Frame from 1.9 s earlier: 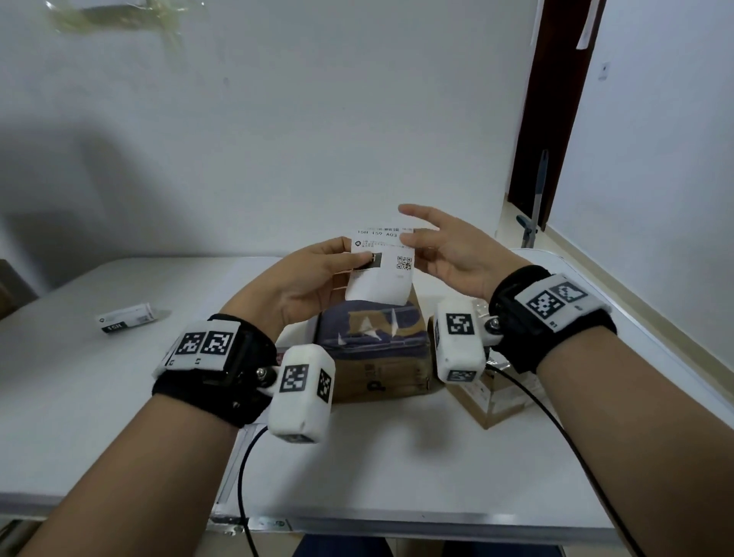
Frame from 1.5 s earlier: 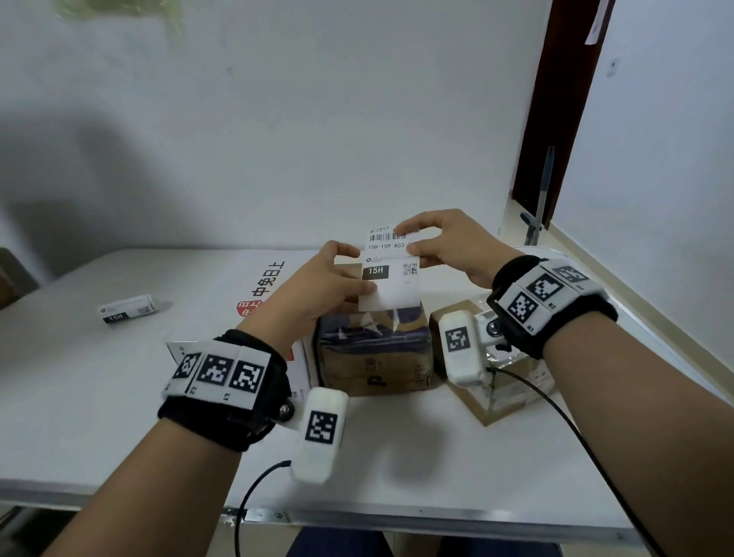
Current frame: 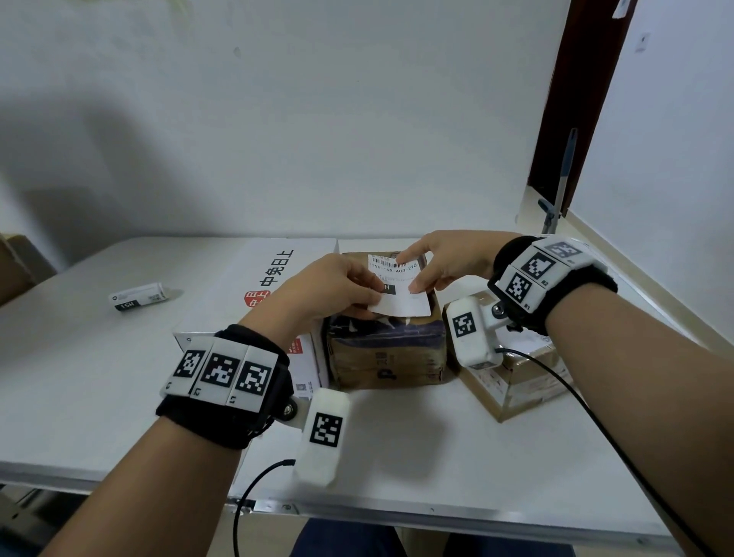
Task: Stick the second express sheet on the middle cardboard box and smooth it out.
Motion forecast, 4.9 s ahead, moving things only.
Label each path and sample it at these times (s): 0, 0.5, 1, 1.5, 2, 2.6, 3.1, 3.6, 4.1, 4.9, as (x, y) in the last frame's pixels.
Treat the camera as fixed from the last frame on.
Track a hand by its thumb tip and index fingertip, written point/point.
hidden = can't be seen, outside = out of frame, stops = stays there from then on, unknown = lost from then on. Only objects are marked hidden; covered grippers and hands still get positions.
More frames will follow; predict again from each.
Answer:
white printed shipping label: (399, 286) (400, 290) (400, 293) (401, 294) (403, 291) (379, 305) stops
brown cardboard box with purple print: (385, 328) (385, 328) (385, 328) (385, 328) (385, 328) (385, 328) (353, 337) stops
left hand: (379, 299)/(383, 291) (378, 304)/(384, 295) (381, 309)/(388, 300) (381, 302)/(387, 297) (395, 294)/(402, 287) (372, 313)/(379, 297) (365, 316)/(338, 278) (364, 320)/(351, 290) (363, 322)/(352, 288) (360, 326)/(339, 277)
right hand: (409, 288)/(396, 261) (410, 291)/(398, 264) (410, 295)/(396, 264) (410, 297)/(402, 261) (445, 288)/(439, 269) (409, 249)/(410, 241) (383, 255)/(400, 253) (370, 268)/(394, 250) (395, 266)/(402, 262) (413, 264)/(430, 263)

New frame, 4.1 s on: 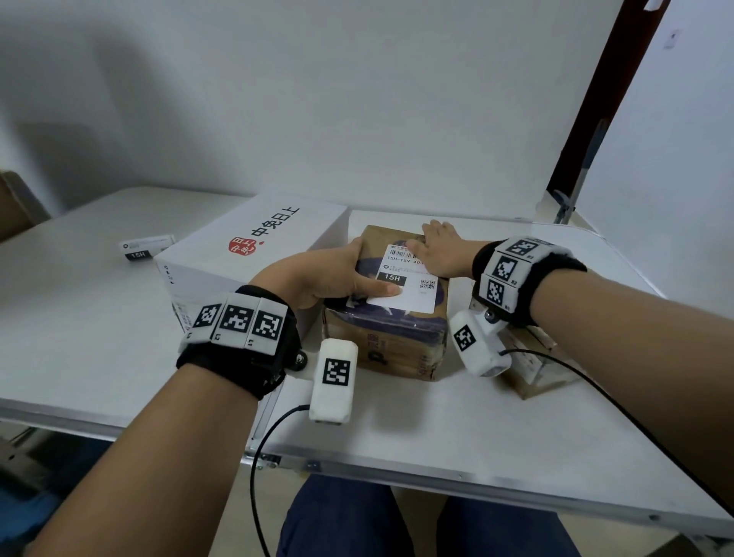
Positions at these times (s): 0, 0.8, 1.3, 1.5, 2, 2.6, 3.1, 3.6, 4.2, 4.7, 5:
white printed shipping label: (406, 278) (405, 279) (412, 297) (412, 295) (413, 291) (404, 268) (393, 267) (405, 267) (411, 254) (391, 241) (410, 246)
brown cardboard box with purple print: (389, 308) (388, 308) (394, 323) (394, 323) (395, 320) (392, 298) (390, 299) (395, 299) (407, 288) (392, 289) (398, 289)
left hand: (399, 291)/(384, 257) (397, 295)/(371, 244) (397, 304)/(379, 249) (395, 303)/(379, 249) (397, 304)/(382, 250) (400, 266)/(399, 250) (373, 251)/(382, 240) (375, 250)/(387, 240) (404, 261)/(391, 236) (392, 314)/(369, 240) (394, 317)/(368, 242)
right hand: (425, 239)/(430, 237) (446, 238)/(459, 240) (400, 257)/(419, 230) (413, 250)/(432, 229) (429, 248)/(450, 233) (410, 253)/(419, 233) (406, 270)/(413, 243) (423, 291)/(430, 256) (432, 246)/(439, 222) (389, 252)/(401, 229) (381, 262)/(397, 236)

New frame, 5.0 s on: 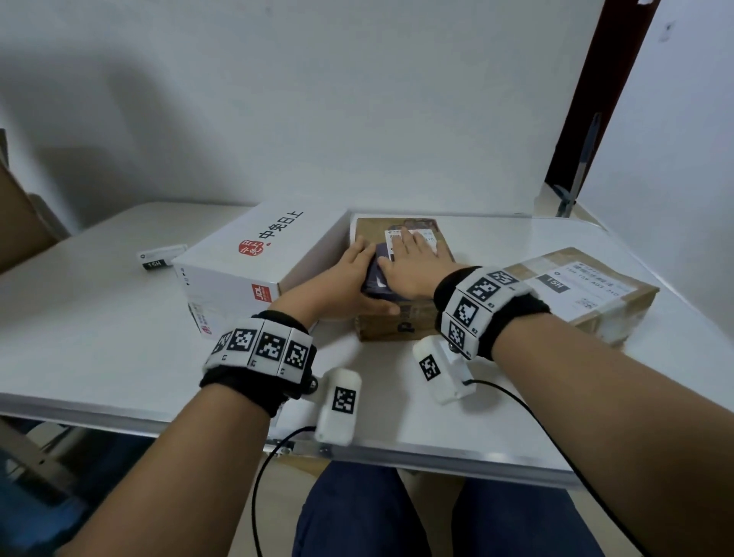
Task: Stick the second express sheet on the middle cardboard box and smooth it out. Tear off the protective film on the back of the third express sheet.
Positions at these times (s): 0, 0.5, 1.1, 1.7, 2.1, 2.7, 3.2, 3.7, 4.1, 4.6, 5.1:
white printed shipping label: hidden hidden hidden hidden hidden (637, 269) (576, 156) (374, 174) (354, 198) (373, 220) (388, 225)
left hand: (396, 309)/(369, 241) (394, 311)/(370, 243) (425, 279)/(415, 218) (592, 183)/(601, 185) (606, 194)/(612, 195) (596, 202)/(603, 203) (560, 143)/(553, 136) (360, 170)/(364, 161) (360, 221)/(368, 203) (331, 199)/(345, 195) (351, 213)/(355, 215)
right hand: (382, 258)/(396, 235) (397, 270)/(410, 244) (477, 225)/(479, 222) (690, 261)/(657, 251) (656, 315)/(618, 278) (652, 272)/(631, 259) (583, 154)/(579, 142) (414, 166)/(410, 190) (373, 173)/(370, 172) (389, 213)/(369, 187) (407, 213)/(382, 191)

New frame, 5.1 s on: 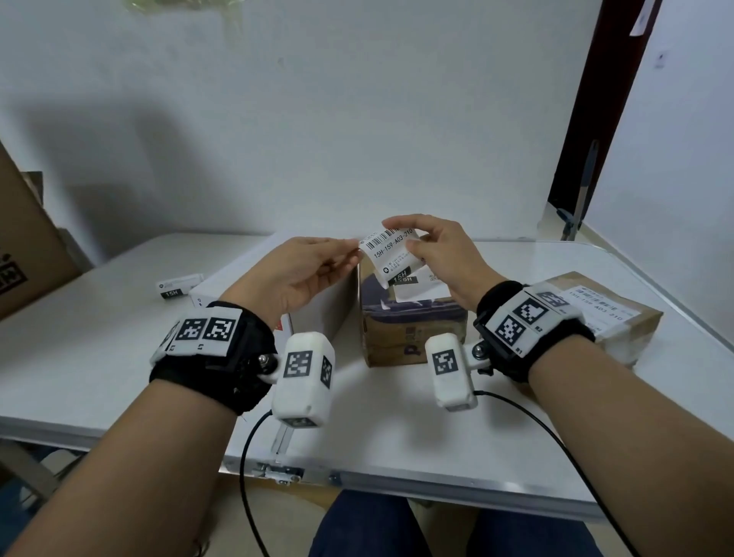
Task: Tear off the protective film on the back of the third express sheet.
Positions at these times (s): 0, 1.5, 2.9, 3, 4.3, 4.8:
white printed shipping label: (392, 255) (385, 255) (390, 241) (382, 236) (416, 225) (433, 225)
translucent label backing film: hidden hidden (374, 232) (369, 227) (316, 208) hidden
left hand: (357, 244)/(361, 246) (372, 240)/(376, 245) (369, 243)/(364, 232) (381, 241)/(370, 226) (318, 212)/(320, 204) (366, 209)/(346, 189)
right hand: (410, 243)/(386, 224) (381, 241)/(367, 233) (408, 236)/(397, 235) (405, 235)/(392, 234) (447, 237)/(442, 226) (466, 239)/(464, 227)

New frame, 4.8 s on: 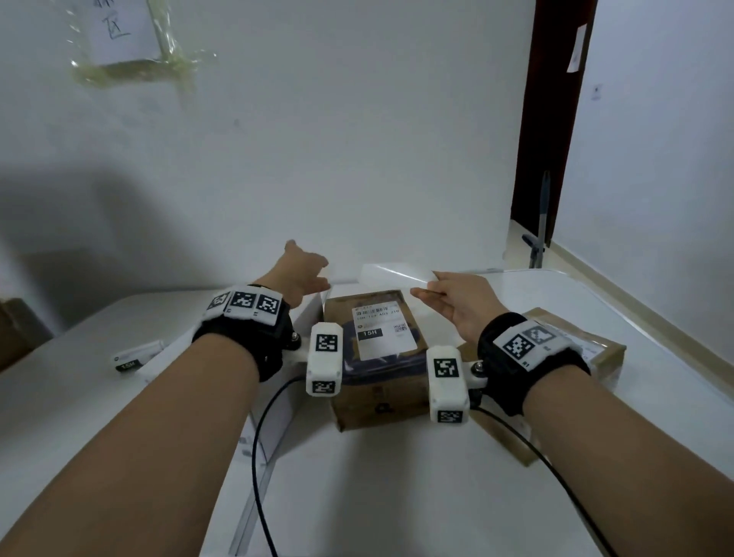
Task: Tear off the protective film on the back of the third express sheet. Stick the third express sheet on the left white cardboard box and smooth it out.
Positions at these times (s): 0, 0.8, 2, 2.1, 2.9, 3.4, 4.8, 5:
white printed shipping label: (393, 276) (383, 261) (252, 298) (250, 302) (249, 322) (250, 328) (257, 340) (258, 337)
left hand: (325, 264)/(305, 244) (359, 263)/(357, 259) (228, 312)/(223, 304) (223, 316)/(218, 309) (221, 344)/(221, 336) (223, 342)/(223, 339) (227, 348)/(233, 344) (228, 348)/(240, 334)
right hand: (426, 287)/(424, 274) (410, 240)/(389, 264) (287, 268)/(276, 268) (286, 273)/(275, 273) (271, 309)/(266, 296) (268, 323)/(270, 308) (283, 317)/(282, 301) (288, 315)/(286, 302)

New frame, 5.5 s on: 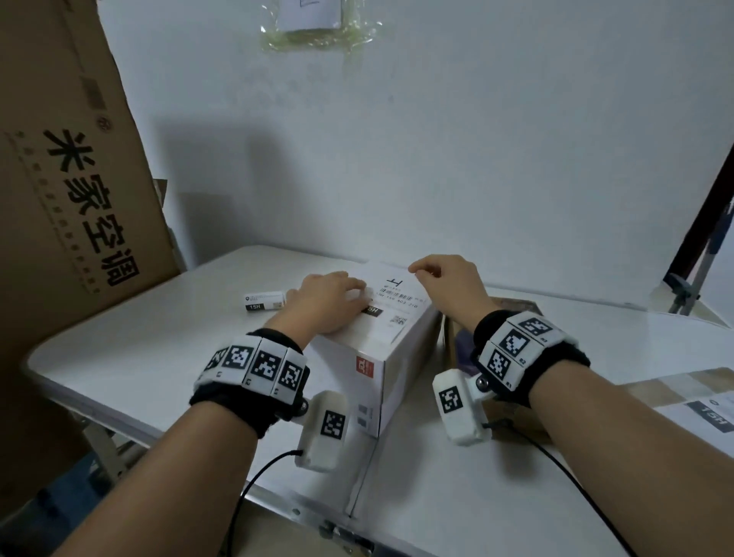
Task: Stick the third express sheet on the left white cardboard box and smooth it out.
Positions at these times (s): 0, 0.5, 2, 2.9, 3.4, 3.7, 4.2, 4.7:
white printed shipping label: (389, 315) (367, 331) (378, 339) (385, 334) (392, 330) (394, 325) (382, 328) (388, 327)
white cardboard box with red logo: (369, 349) (344, 370) (351, 374) (356, 375) (371, 371) (370, 366) (370, 368) (378, 369)
left hand: (372, 292)/(368, 285) (354, 316)/(352, 297) (362, 323)/(354, 285) (363, 324)/(346, 292) (370, 318)/(346, 290) (359, 305)/(357, 294) (347, 306)/(355, 294) (348, 305)/(357, 293)
right hand: (423, 270)/(408, 271) (364, 298)/(372, 286) (365, 305)/(377, 278) (397, 291)/(416, 286) (407, 289)/(415, 271) (395, 298)/(402, 283) (389, 315)/(396, 291) (390, 336)/(398, 306)

